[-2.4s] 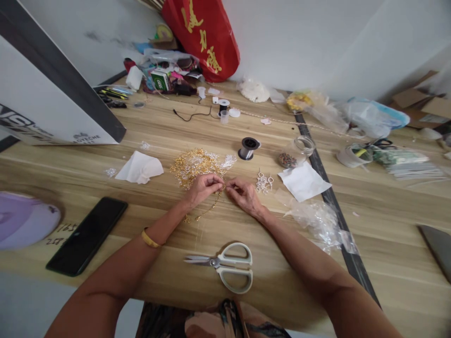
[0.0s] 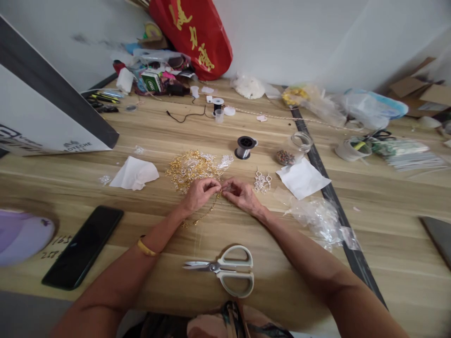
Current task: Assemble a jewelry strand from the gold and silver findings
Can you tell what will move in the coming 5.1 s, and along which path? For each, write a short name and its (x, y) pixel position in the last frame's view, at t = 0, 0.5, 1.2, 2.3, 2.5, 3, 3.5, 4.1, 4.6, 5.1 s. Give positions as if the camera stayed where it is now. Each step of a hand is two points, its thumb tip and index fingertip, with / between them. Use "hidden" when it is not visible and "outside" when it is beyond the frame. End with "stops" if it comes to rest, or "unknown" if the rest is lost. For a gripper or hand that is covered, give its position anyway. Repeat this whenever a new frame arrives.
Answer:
left hand: (221, 188)/(221, 190) (220, 185)/(219, 187) (223, 186)/(221, 188) (225, 189)/(223, 187) (224, 188)/(222, 186) (221, 186)/(220, 182) (219, 184)/(218, 180) (219, 183)/(218, 181) (223, 187)/(221, 184) (225, 188)/(222, 187)

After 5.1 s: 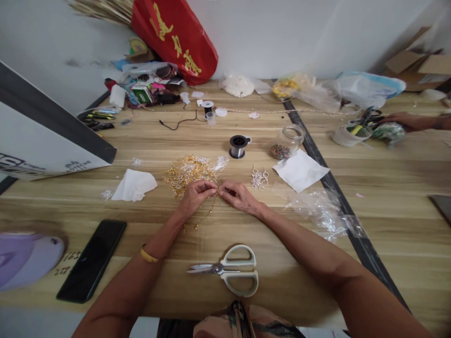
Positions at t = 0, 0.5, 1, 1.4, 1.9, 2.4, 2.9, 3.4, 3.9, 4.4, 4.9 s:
left hand: (220, 191)/(218, 189) (214, 187)/(213, 185) (212, 186)/(213, 185) (214, 188)/(215, 187) (219, 191)/(218, 190) (214, 189)/(214, 185) (212, 188)/(212, 184) (212, 188)/(211, 185) (213, 189)/(213, 186) (215, 190)/(215, 187) (214, 187)/(211, 183)

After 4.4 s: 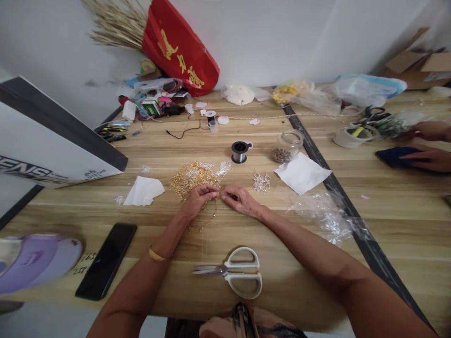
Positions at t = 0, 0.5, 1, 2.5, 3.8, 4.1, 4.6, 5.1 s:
left hand: (218, 194)/(219, 190) (217, 191)/(214, 187) (219, 192)/(217, 190) (222, 192)/(219, 190) (221, 192)/(219, 185) (220, 192)/(220, 186) (224, 199)/(223, 198) (224, 198)/(222, 199)
right hand: (223, 198)/(223, 201) (223, 198)/(224, 203) (223, 199)/(224, 203) (220, 196)/(224, 202) (220, 196)/(222, 200) (221, 195)/(223, 199) (221, 195)/(223, 199) (229, 183)/(225, 188)

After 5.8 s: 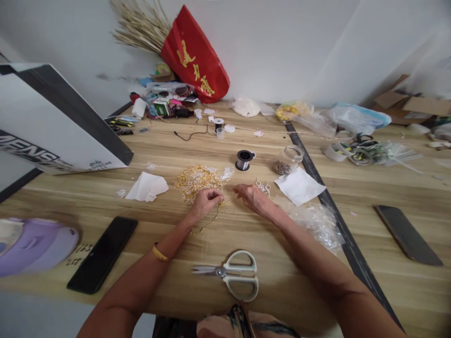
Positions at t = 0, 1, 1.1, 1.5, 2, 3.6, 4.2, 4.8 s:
right hand: (243, 195)/(234, 194) (249, 197)/(247, 202) (247, 196)/(247, 201) (233, 194)/(233, 197) (228, 197)/(226, 198) (226, 196)/(228, 190) (225, 197)/(226, 190) (224, 199)/(225, 191)

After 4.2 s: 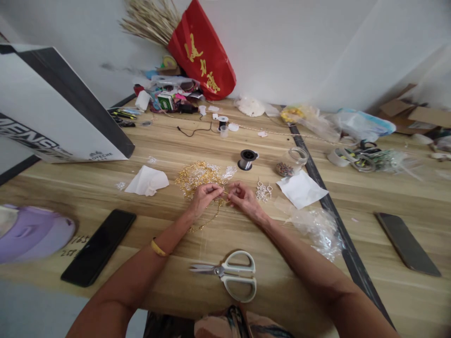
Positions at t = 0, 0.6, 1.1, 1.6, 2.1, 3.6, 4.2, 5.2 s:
right hand: (227, 195)/(229, 189) (227, 197)/(228, 189) (228, 196)/(231, 181) (229, 194)/(226, 191) (231, 190)/(231, 193) (226, 196)/(226, 198) (230, 193)/(227, 189) (229, 195)/(228, 195)

